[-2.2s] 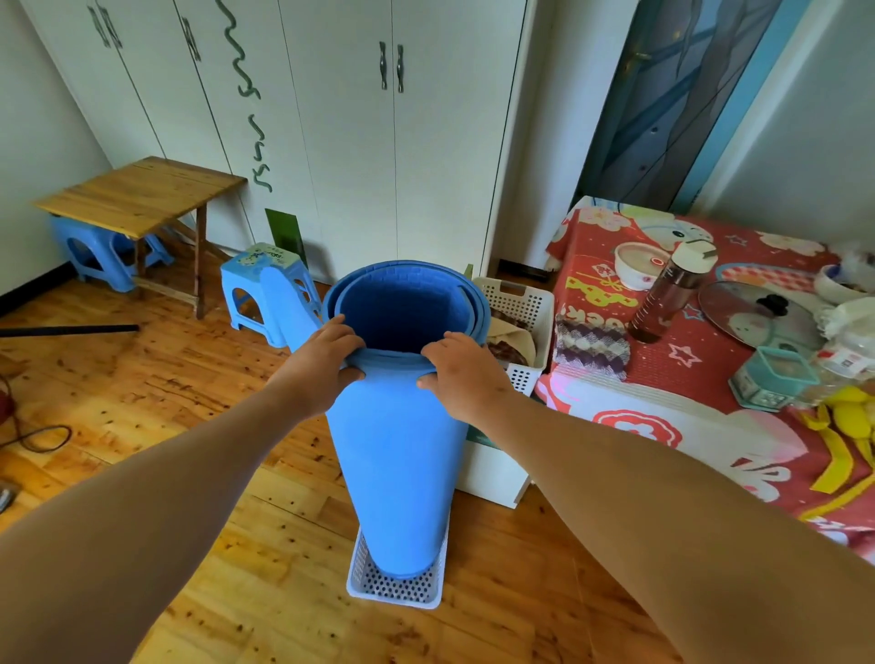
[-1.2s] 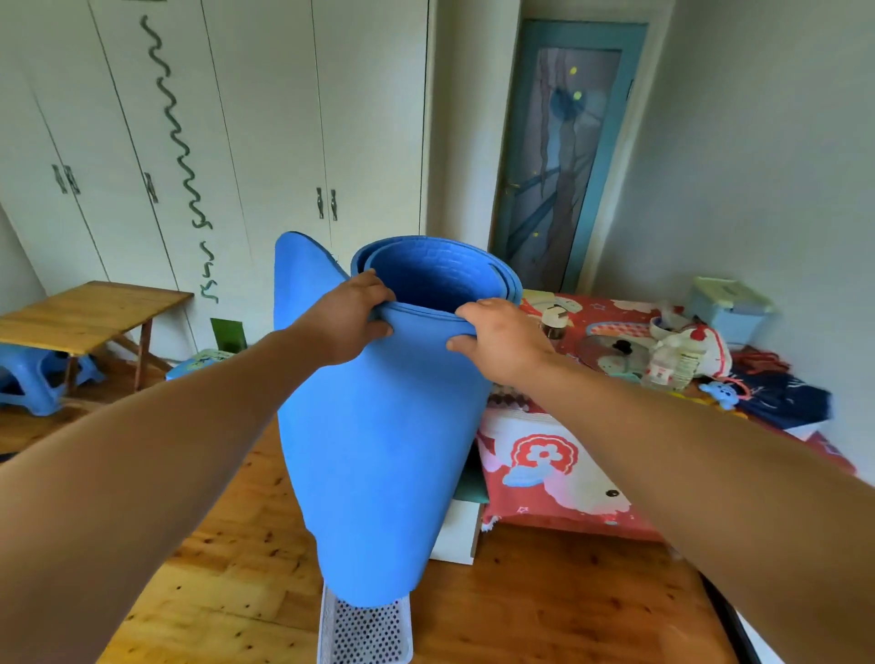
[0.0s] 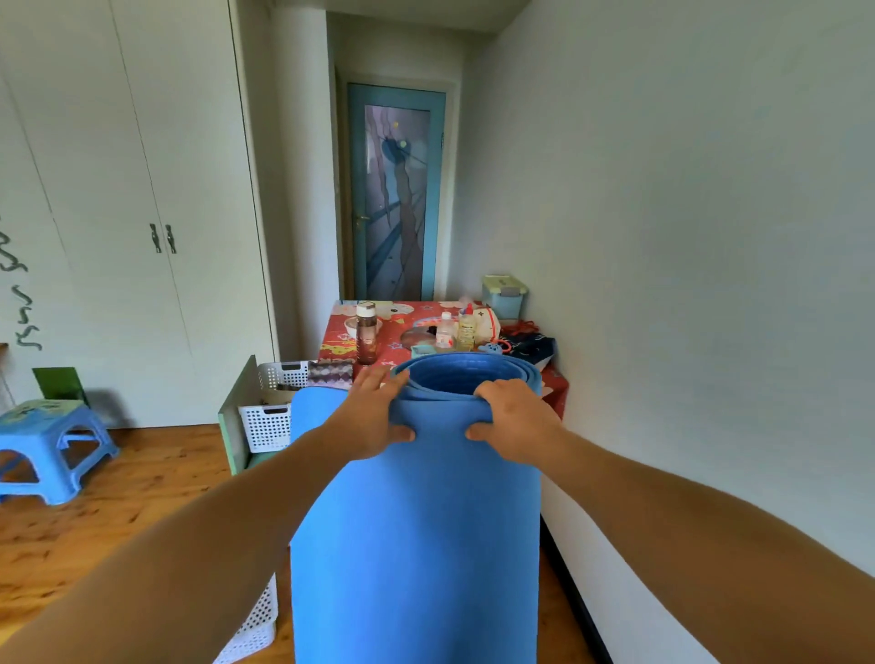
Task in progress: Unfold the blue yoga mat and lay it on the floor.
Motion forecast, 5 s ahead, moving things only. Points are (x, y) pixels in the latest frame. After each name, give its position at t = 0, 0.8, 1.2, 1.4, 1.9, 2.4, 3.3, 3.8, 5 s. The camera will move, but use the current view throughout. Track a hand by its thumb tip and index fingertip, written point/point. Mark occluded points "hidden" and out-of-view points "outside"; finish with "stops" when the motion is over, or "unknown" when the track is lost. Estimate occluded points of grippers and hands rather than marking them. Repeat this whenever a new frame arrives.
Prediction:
blue yoga mat: (417, 520) (436, 488) (442, 551) (450, 560) (444, 583) (467, 602) outside outside outside
left hand: (412, 431)/(401, 369) (333, 349)/(337, 362) (480, 380)/(477, 384) (486, 396)/(481, 396) (334, 515)/(327, 515) (470, 498)/(467, 486) (394, 558)/(391, 555) (321, 647)/(327, 634) outside
right hand: (464, 428)/(475, 404) (561, 411)/(569, 388) (501, 407)/(501, 342) (496, 389)/(499, 390) (569, 406)/(564, 403) (562, 471)/(569, 469) (751, 600)/(762, 602) outside outside

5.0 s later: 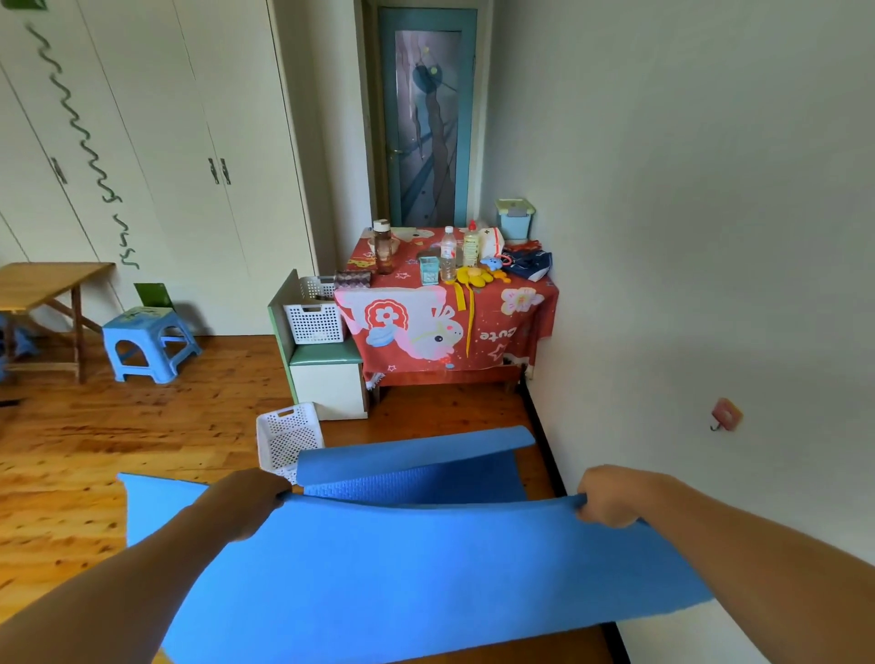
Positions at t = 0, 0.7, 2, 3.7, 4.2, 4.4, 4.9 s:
blue yoga mat: (417, 555) (390, 526) (456, 643) (425, 505) stops
left hand: (282, 488)/(285, 497) (262, 455)/(270, 455) unknown
right hand: (583, 508)/(604, 515) (543, 461)/(561, 468) outside unknown

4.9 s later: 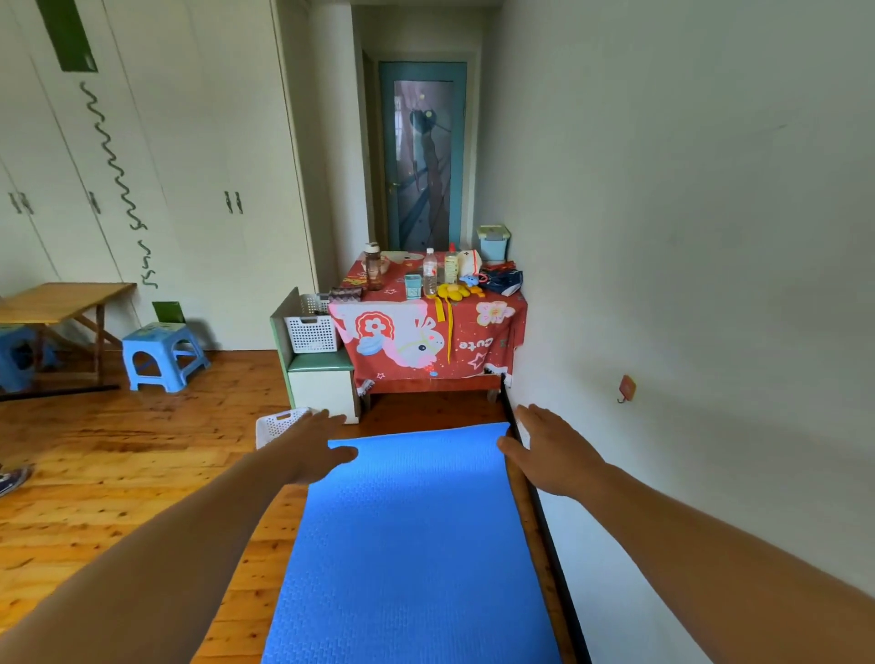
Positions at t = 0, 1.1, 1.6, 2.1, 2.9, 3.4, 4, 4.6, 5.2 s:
blue yoga mat: (413, 548) (413, 548) (413, 548) (413, 548) (413, 548) (413, 548) (413, 548) (416, 520) (408, 499)
left hand: (355, 444)/(342, 408) (265, 374)/(263, 350) (355, 330)/(343, 312) (377, 311)/(367, 297) (377, 280)/(368, 270) (388, 293)/(380, 284) (379, 363)/(372, 354) (368, 434)/(366, 427) (371, 412)/(371, 410)
right hand: (499, 435)/(519, 400) (400, 357)/(420, 340) (454, 314)/(462, 304) (468, 295)/(474, 291) (448, 267)/(454, 257) (444, 283)/(450, 275) (424, 353)/(430, 347) (427, 428)/(431, 421) (434, 414)/(435, 417)

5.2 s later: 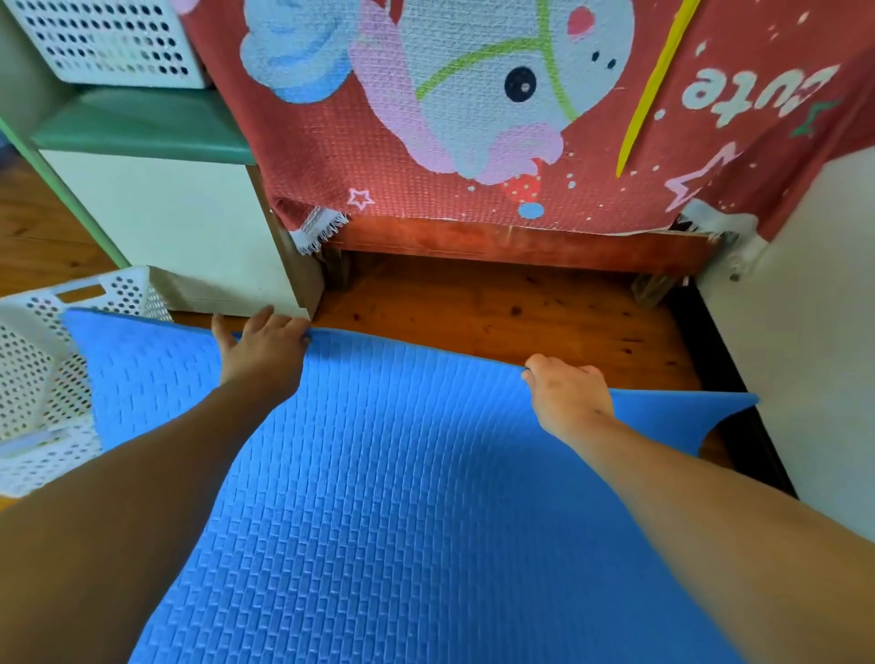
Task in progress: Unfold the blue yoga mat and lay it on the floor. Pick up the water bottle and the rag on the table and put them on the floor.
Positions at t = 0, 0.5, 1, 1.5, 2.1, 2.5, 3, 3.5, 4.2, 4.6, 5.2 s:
blue yoga mat: (417, 507) (410, 495) (401, 487) (360, 487) (356, 478) (426, 464) (426, 464) (426, 464) (426, 464) (426, 464) hidden
empty white perforated basket: (55, 376) (55, 376) (55, 376) (55, 376) (68, 385) (82, 362) stops
left hand: (295, 332)/(303, 322) (291, 347)/(295, 315) (264, 359)/(237, 301) (243, 374)/(224, 316) (115, 460)/(87, 419) (64, 477)/(10, 447) (237, 396)/(213, 352) (364, 410)/(347, 377) (359, 401)/(344, 360) (330, 261)/(316, 216) unknown
right hand: (530, 365)/(529, 372) (515, 371)/(513, 373) (503, 368)/(504, 359) (312, 373)/(310, 322) (308, 375)/(314, 322) (309, 382)/(317, 338) (398, 390)/(413, 348) (509, 429)/(524, 392) (495, 394)/(516, 353) (515, 243)/(544, 188) unknown

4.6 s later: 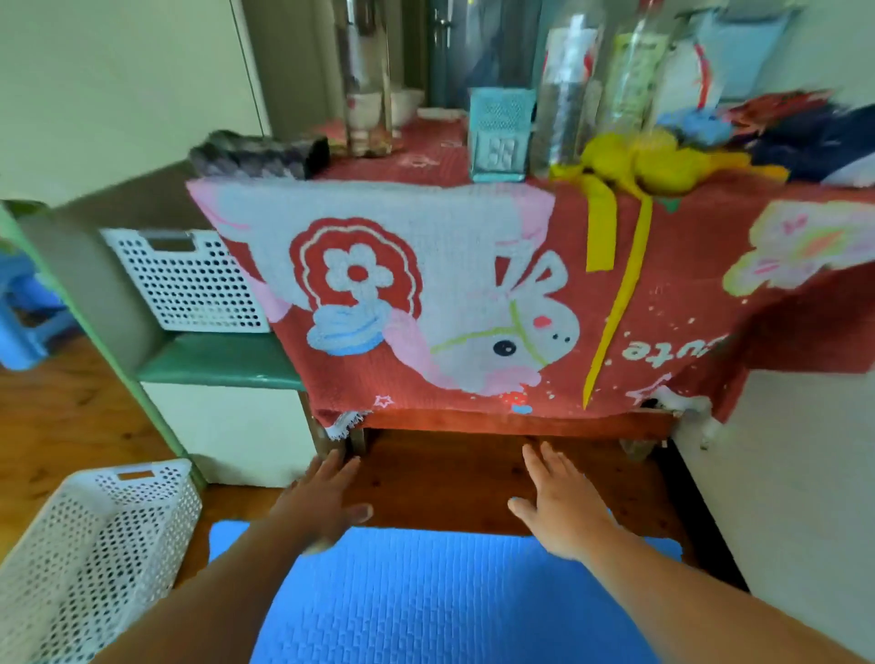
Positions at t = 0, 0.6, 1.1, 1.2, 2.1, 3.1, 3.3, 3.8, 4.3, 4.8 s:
brown water bottle with white lid: (364, 75) (364, 75) (364, 75) (364, 75) (364, 75) (364, 72) (369, 57) outside outside outside
purple checkered rag: (260, 156) (260, 156) (260, 156) (260, 156) (260, 156) (270, 151) (270, 129) outside outside outside
left hand: (369, 505)/(357, 457) outside unknown
right hand: (508, 493)/(527, 439) outside unknown

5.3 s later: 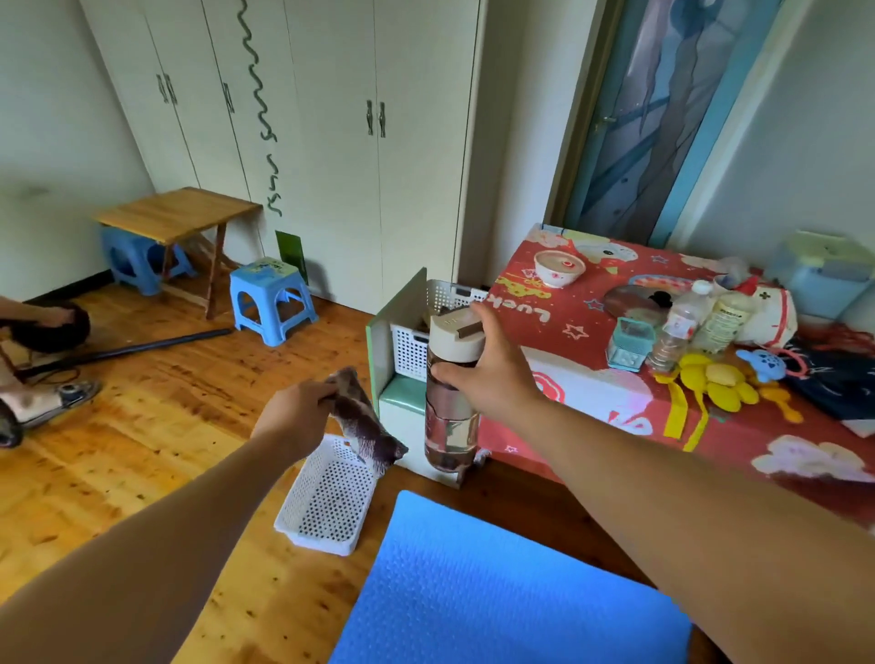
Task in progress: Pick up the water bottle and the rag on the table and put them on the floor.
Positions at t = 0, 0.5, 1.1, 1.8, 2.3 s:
brown water bottle with white lid: (453, 392) (302, 483) (273, 616) (286, 625) (283, 629)
purple checkered rag: (364, 423) (230, 512) (215, 656) (249, 662) outside
left hand: (326, 393)/(336, 394) (190, 484)/(206, 472) (181, 648)/(189, 632) outside/(224, 661) outside
right hand: (434, 366)/(465, 303) (277, 465)/(320, 402) (253, 613)/(277, 560) (271, 629)/(292, 582) (270, 633)/(288, 589)

